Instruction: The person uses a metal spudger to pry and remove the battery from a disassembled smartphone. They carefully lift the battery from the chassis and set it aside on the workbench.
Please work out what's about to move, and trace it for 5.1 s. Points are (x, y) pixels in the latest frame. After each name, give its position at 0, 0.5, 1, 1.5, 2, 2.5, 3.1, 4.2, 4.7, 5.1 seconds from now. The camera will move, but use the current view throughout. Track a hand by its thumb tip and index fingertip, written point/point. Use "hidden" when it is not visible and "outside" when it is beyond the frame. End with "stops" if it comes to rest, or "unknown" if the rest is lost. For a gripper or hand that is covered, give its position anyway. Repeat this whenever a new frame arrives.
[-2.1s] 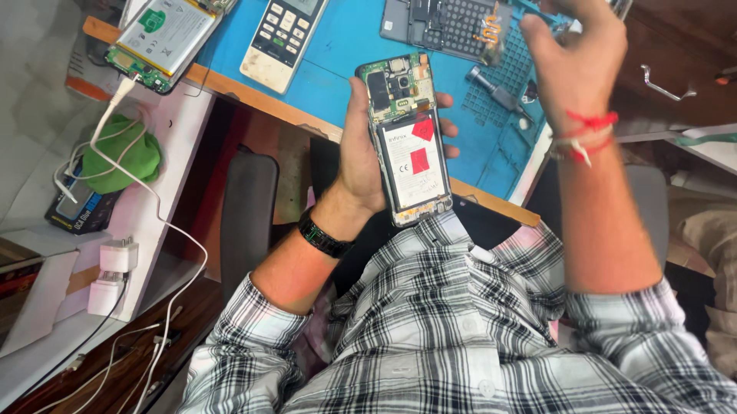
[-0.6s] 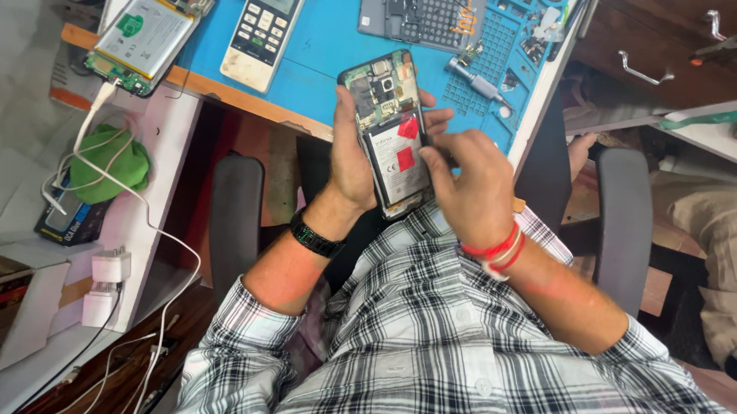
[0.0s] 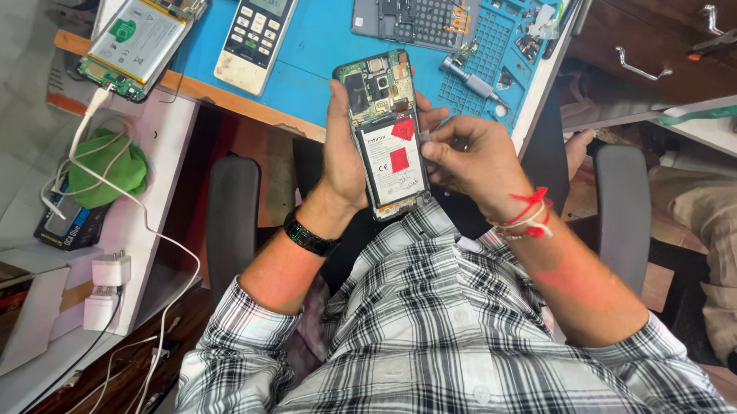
smartphone chassis with green circuit board: (381, 133) (381, 132) (384, 136) (388, 140) (386, 133) (388, 132) (383, 132) (379, 140) (406, 122) (400, 104)
white Infinix phone battery: (391, 159) (388, 157) (392, 159) (397, 165) (397, 160) (399, 162) (396, 178) (369, 214) (371, 200) (360, 165)
small flat metal spudger: (425, 137) (427, 130) (427, 139) (428, 145) hidden hidden hidden (395, 243) (374, 242) (394, 235)
bunch of red adhesive tape: hidden hidden hidden hidden hidden hidden hidden (419, 187) (446, 176) (440, 153)
left hand: (325, 82)/(421, 95) (328, 75)/(411, 71) (333, 81)/(414, 87) (337, 86)/(414, 102) (338, 83)/(410, 97) (341, 83)/(413, 103) (331, 90)/(415, 99) (299, 103)/(406, 77) (320, 84)/(444, 82) (310, 66)/(432, 66)
right hand: (427, 145)/(429, 147) (423, 146)/(423, 151) (424, 153)/(427, 150) (430, 149)/(420, 149) (432, 141)/(416, 142) (412, 159)/(412, 153) (408, 192)/(431, 192) (388, 248)/(407, 239) (374, 245)/(380, 227) (409, 232)/(401, 224)

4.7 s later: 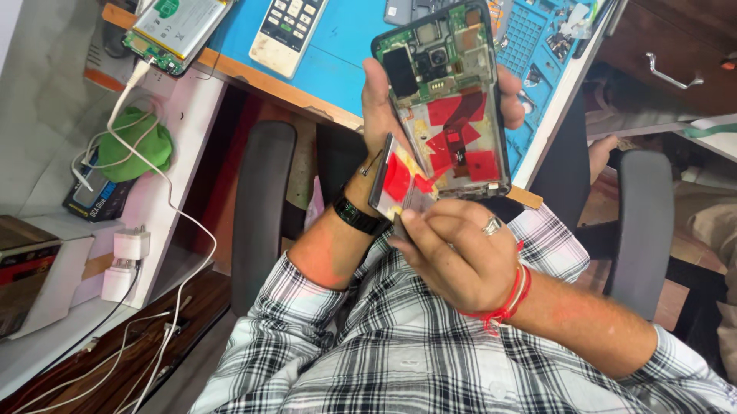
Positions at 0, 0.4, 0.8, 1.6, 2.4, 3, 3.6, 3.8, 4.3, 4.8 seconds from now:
smartphone chassis with green circuit board: (444, 106) (438, 87) (411, 76) (425, 85) (433, 87) (428, 80) (426, 79) (426, 78) (422, 74) (421, 73)
white Infinix phone battery: (401, 184) (390, 149) (376, 125) (385, 121) (399, 119) (389, 118) (414, 96) (417, 94) (416, 90) (408, 89)
small flat metal spudger: (401, 228) (422, 222) (490, 132) hidden (485, 115) hidden hidden hidden hidden hidden
bunch of red adhesive tape: (481, 166) (475, 141) (450, 112) (451, 132) (536, 82) (426, 125) (425, 126) (426, 124) (433, 120) (440, 117)
left hand: (358, 60)/(489, 65) (349, 41)/(477, 49) (334, 30)/(441, 29) (362, 18)/(460, 46) (380, 16)/(474, 55) (369, 11)/(463, 42) (372, 12)/(458, 33) (372, 14)/(453, 26) (366, 14)/(447, 19) (362, 11)/(455, 30)
right hand: (400, 231)/(409, 212) (438, 220)/(431, 211) (500, 145)/(520, 118) (465, 126)/(470, 123) (548, 78)/(540, 82) (430, 142)/(437, 111) (444, 123)/(425, 111) (434, 124)/(429, 110) (435, 119)/(418, 85) (456, 123)/(408, 76)

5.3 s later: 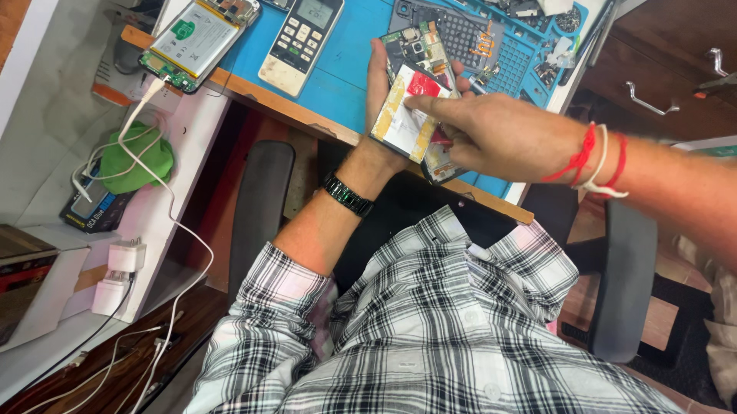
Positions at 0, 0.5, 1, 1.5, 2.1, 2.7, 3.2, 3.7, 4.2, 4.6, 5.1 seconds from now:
smartphone chassis with green circuit board: (427, 101) (434, 104) (438, 108) (441, 112) (441, 120) (443, 120) (437, 106) (433, 108) stops
white Infinix phone battery: (408, 114) (415, 115) (424, 119) (421, 115) (408, 102) (420, 121) (414, 111) (422, 119) (426, 132) (461, 153) (527, 119)
bunch of red adhesive tape: (441, 137) (449, 149) (453, 154) (447, 135) (439, 110) (479, 111) (513, 112) (432, 99) (452, 122) (466, 139) (545, 114)
left hand: (368, 42)/(450, 56) (377, 37)/(456, 57) (388, 38)/(467, 72) (399, 39)/(470, 61) (396, 41)/(460, 63) (404, 44)/(477, 65) (393, 35)/(464, 56) (397, 37)/(463, 49) (399, 39)/(468, 50) (404, 40)/(460, 53) (387, 34)/(460, 50)
right hand: (451, 154)/(409, 95) (479, 153)/(439, 126) (470, 155)/(445, 144) (475, 126)/(450, 133) (448, 85)/(430, 79) outside/(548, 4) (512, 62)/(508, 59) (437, 92)/(443, 85) (453, 119)/(419, 91) (470, 138)/(428, 113) (550, 91)/(530, 66)

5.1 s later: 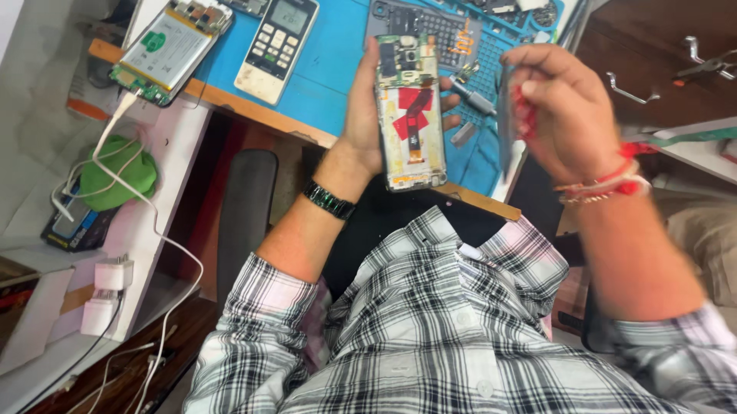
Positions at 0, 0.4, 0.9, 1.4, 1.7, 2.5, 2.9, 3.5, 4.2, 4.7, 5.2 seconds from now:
smartphone chassis with green circuit board: (410, 113) (417, 117) (420, 120) (418, 120) (429, 128) (435, 158) (432, 144) (431, 142) (439, 138) (429, 134) (431, 132)
white Infinix phone battery: (507, 118) (538, 112) (531, 102) (541, 107) (536, 108) (443, 119) (435, 109) (434, 103) (444, 99) hidden hidden
bunch of red adhesive tape: (524, 113) hidden hidden hidden (577, 80) (616, 71) (634, 66) (628, 92) hidden hidden hidden
left hand: (365, 41)/(437, 54) (380, 40)/(449, 58) (379, 44)/(456, 61) (395, 53)/(449, 65) (414, 69)/(417, 48) (434, 83)/(456, 98) (423, 74)/(450, 89) (417, 72)/(449, 81) (417, 67)/(454, 74) (394, 61)/(414, 48) (405, 74)/(428, 65)
right hand: (527, 91)/(506, 67) (559, 57)/(525, 42) (546, 57)/(542, 36) (564, 59)/(569, 53) (566, 57)/(569, 51) (471, 66)/(485, 24) (656, 52)/(659, 31) (641, 95)/(645, 89) (487, 102)/(508, 52) outside unknown

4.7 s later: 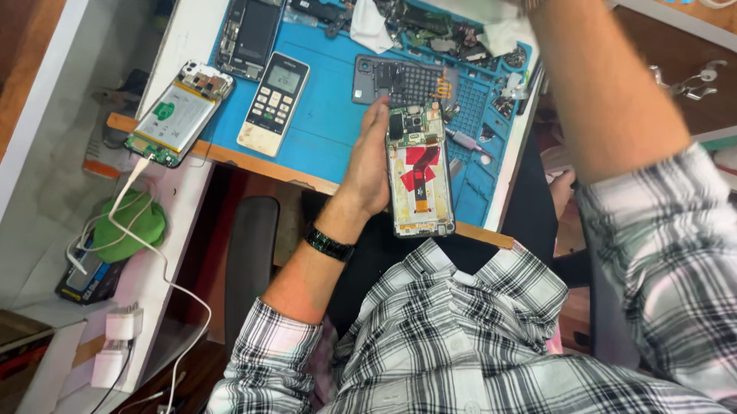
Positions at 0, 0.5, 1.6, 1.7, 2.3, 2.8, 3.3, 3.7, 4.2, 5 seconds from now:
smartphone chassis with green circuit board: (419, 169) (421, 167) (412, 148) (414, 147) (413, 144) (412, 146) (411, 152) (414, 154) stops
left hand: (380, 108)/(398, 94) (391, 117)/(412, 108) (374, 93)/(435, 101) (373, 93)/(433, 100) (371, 90)/(431, 97) (364, 90)/(426, 91) (370, 99)/(428, 102) (374, 99)/(433, 103) (381, 101)/(435, 108) (386, 105)/(442, 109)

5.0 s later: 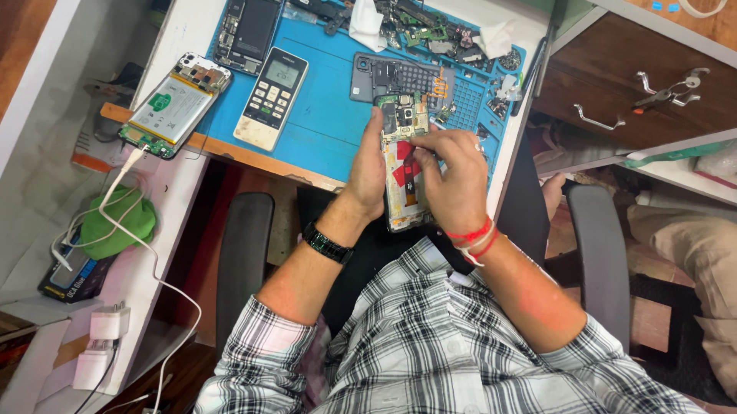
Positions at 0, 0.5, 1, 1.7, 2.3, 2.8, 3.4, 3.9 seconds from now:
smartphone chassis with green circuit board: (404, 162) (401, 161) (403, 160) (389, 149) (424, 122) (415, 126) (685, 69) (614, 81)
phone display panel with white back and flex cable: hidden hidden hidden hidden (391, 131) (383, 124) (350, 97) (437, 83)
left hand: (375, 109)/(430, 114) (367, 109)/(419, 112) (364, 109)/(417, 110) (349, 105)/(399, 96) (412, 160)/(403, 122) (420, 159)/(380, 105) (388, 130)/(388, 92) (459, 121)/(465, 86)
right hand: (419, 152)/(415, 138) (422, 170)/(419, 164) (429, 184)/(426, 188) (419, 192)/(428, 151) (441, 188)/(431, 141) (429, 201)/(436, 144) (729, 124)/(643, 88) (676, 136)/(586, 106)

